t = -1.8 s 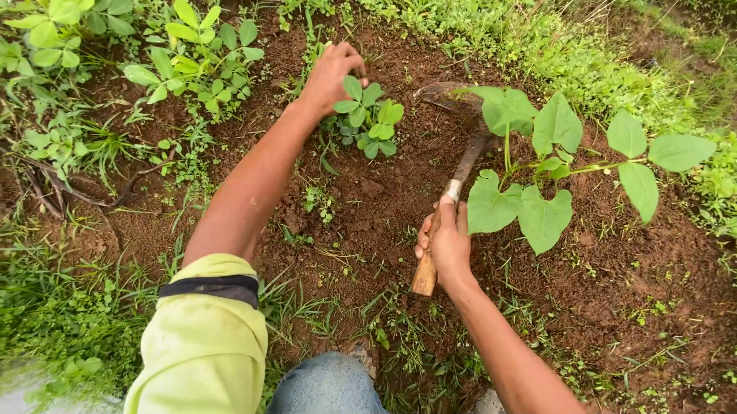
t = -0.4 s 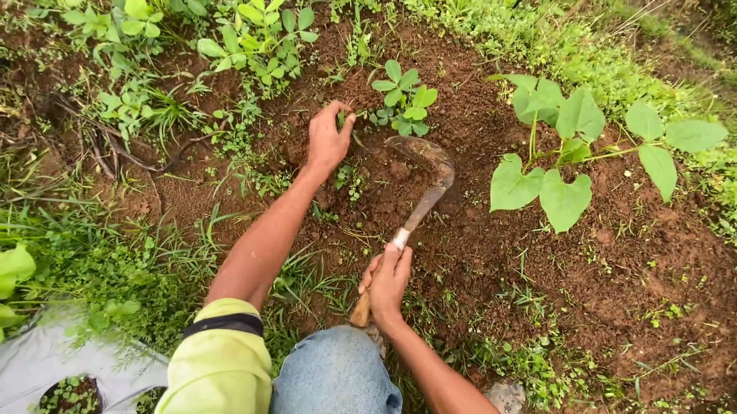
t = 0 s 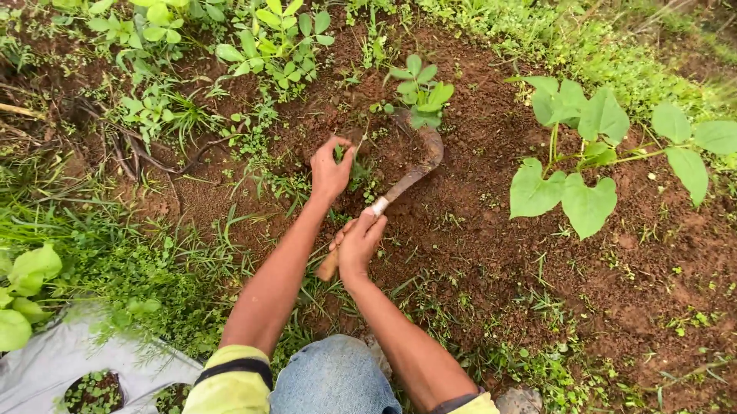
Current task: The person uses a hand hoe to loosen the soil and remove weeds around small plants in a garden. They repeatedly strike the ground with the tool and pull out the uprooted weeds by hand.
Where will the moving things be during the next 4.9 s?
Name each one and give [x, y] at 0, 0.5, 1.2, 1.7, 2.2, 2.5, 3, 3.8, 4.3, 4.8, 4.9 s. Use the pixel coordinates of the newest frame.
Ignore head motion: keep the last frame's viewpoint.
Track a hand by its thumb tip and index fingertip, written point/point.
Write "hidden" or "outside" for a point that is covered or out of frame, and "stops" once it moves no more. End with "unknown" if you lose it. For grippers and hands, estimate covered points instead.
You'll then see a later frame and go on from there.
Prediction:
curved hand hoe with wooden handle: [396, 191] [388, 173] [402, 214] [408, 237] [475, 204] [466, 212] [449, 225] [375, 95] [358, 132] [331, 136] [314, 161]
thin grass tuft: hidden hidden [348, 79] [348, 79] [354, 80] [350, 113] [340, 125] hidden hidden hidden hidden
left hand: [353, 149]/[351, 146] [325, 192]/[316, 179] [309, 212]/[301, 205] [337, 201]/[333, 195] [361, 104]/[366, 99] [368, 110]/[366, 112] [361, 135]/[366, 135] [337, 228]/[302, 218] stops
right hand: [371, 209]/[362, 215] [366, 199]/[359, 201] [395, 255]/[390, 255] [406, 272]/[401, 269] [448, 230]/[443, 234] [448, 233]/[438, 237] [428, 256]/[421, 257] [374, 115]/[365, 123] [349, 167]/[343, 172] [323, 180]/[319, 185] [319, 189]/[315, 194]

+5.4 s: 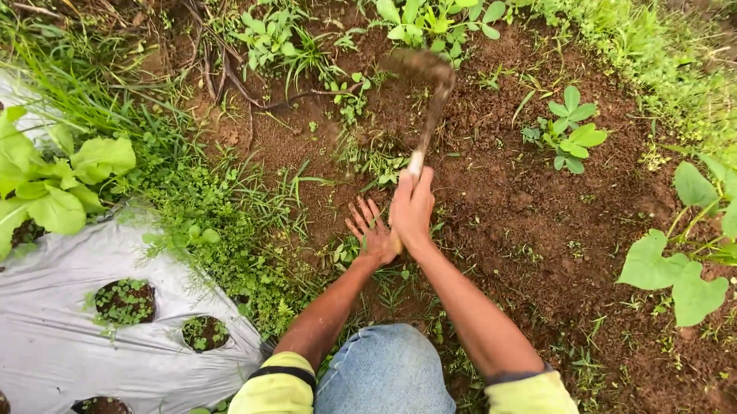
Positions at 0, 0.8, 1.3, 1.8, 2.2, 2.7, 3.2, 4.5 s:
curved hand hoe with wooden handle: [425, 140] [439, 196] [481, 253] [536, 301] [596, 307] [617, 407] [555, 407] [522, 151]
clump of leafy weeds with soil: [378, 162] [378, 162] [433, 230] [457, 262] [520, 310] [526, 325] [526, 325] hidden
left hand: [400, 227]/[372, 199] [412, 258]/[392, 235] [391, 244]/[388, 228] [436, 260]/[427, 234] [485, 347]/[497, 330] [498, 353]/[500, 317] [490, 329]/[484, 290] [428, 72]/[417, 54]
right hand: [408, 180]/[406, 180] [440, 232]/[442, 231] [486, 285]/[486, 284] [548, 344]/[546, 338] [593, 347]/[586, 350] outside outside [500, 177]/[495, 183]

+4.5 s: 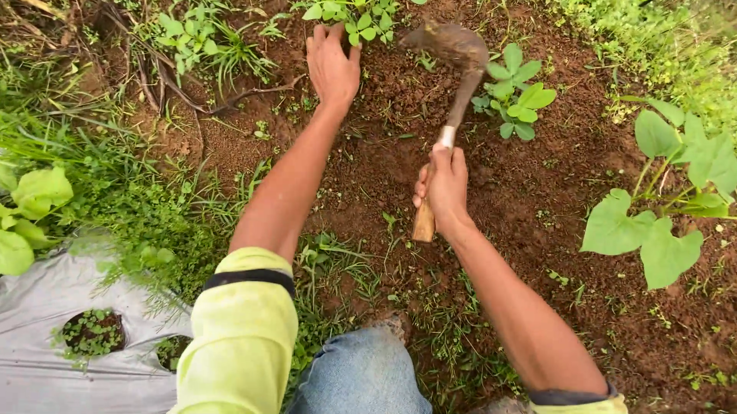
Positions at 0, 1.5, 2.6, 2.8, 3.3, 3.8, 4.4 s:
curved hand hoe with wooden handle: [456, 115] [455, 115] [432, 92] [436, 90] [418, 100] [471, 124] [478, 192]
stringy weed bunch: [426, 61] [426, 61] [426, 61] [426, 61] [407, 59] [412, 61] [414, 99]
left hand: [357, 44]/[342, 26] [381, 32]/[367, 35] [368, 46]/[357, 36] [367, 48]/[360, 35] [371, 44]/[363, 46] [396, 50]/[351, 35] [396, 110]/[403, 104]
right hand: [437, 147]/[434, 154] [429, 150]/[428, 157] [418, 118]/[414, 125] [418, 121]/[411, 124] [412, 126]/[405, 128] [445, 159]/[441, 166] [450, 225]/[444, 226]

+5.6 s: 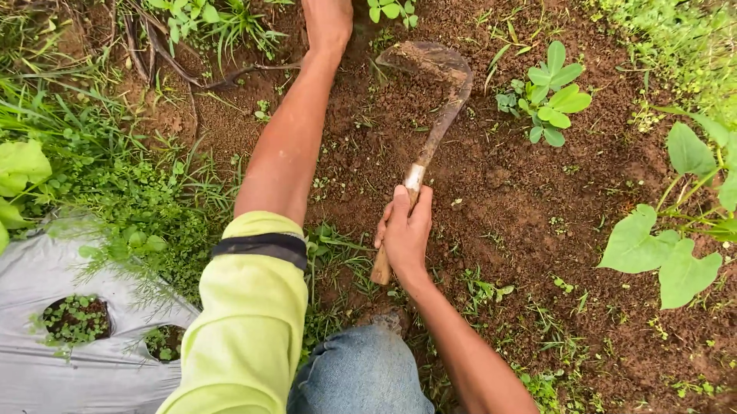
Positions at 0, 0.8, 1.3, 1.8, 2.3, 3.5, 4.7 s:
curved hand hoe with wooden handle: [427, 153] [441, 160] [450, 165] [443, 170] [433, 170] [478, 214] [500, 271]
handful of grassy weeds: hidden outside [324, 36] [344, 31] [332, 101] [398, 259] [418, 253]
right hand: [402, 193]/[398, 194] [416, 195]/[411, 198] [421, 202]/[417, 208] [419, 204]/[410, 205] [409, 199]/[403, 202] [468, 252]/[460, 248] [508, 319]/[510, 310]

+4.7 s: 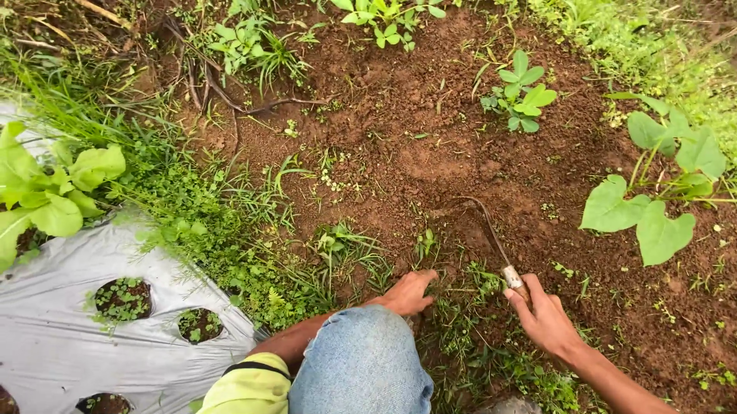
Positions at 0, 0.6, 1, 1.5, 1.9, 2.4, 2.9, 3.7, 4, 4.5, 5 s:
curved hand hoe with wooden handle: [502, 253] [490, 238] [474, 236] [454, 219] [389, 168] [454, 233] [514, 267] [566, 266] [632, 129] [532, 7] outside
left hand: [431, 299]/[436, 279] [416, 268]/[413, 249] [408, 261]/[408, 241] [369, 236]/[370, 224] [339, 205]/[321, 188] [369, 230]/[366, 220] [425, 258]/[404, 229] [464, 196]/[465, 194] [479, 121]/[475, 120] [407, 70]/[378, 28] [393, 39]/[358, 24]
right hand: [512, 296]/[515, 291] [496, 279]/[499, 275] [481, 278]/[486, 274] [459, 262]/[461, 260] [383, 204]/[387, 202] [463, 268]/[466, 267] [527, 312]/[532, 311] [571, 308]/[576, 298] [615, 178]/[605, 179] [501, 13]/[492, 26] outside/[464, 8]

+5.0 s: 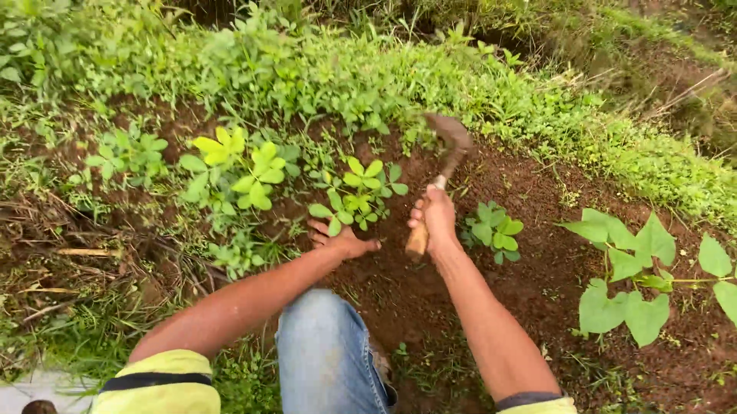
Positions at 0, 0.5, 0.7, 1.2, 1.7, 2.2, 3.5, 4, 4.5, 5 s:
curved hand hoe with wooden handle: [447, 169] [461, 166] [452, 170] [426, 157] [423, 136] [382, 142] [434, 189] [486, 187] [506, 205] [546, 221]
bushy green weed clump: [366, 110] [366, 110] [366, 110] [366, 110] [370, 119] [350, 125] [361, 145] [361, 145] [361, 145] [379, 142]
left hand: [385, 247]/[343, 220] [406, 240]/[346, 221] [408, 239]/[348, 222] [407, 241]/[347, 220] [406, 240]/[349, 219] [409, 239]/[356, 223] [405, 241]/[352, 220] [408, 239]/[356, 223] [356, 239]/[361, 230] [439, 168]/[398, 134]
right hand: [432, 186]/[429, 191] [434, 184]/[431, 189] [435, 187]/[430, 190] [419, 177]/[418, 179] [411, 162]/[408, 164] [391, 154]/[390, 160] [428, 211]/[425, 215] [464, 210]/[463, 212] [491, 241]/[488, 240] [525, 258]/[527, 263]

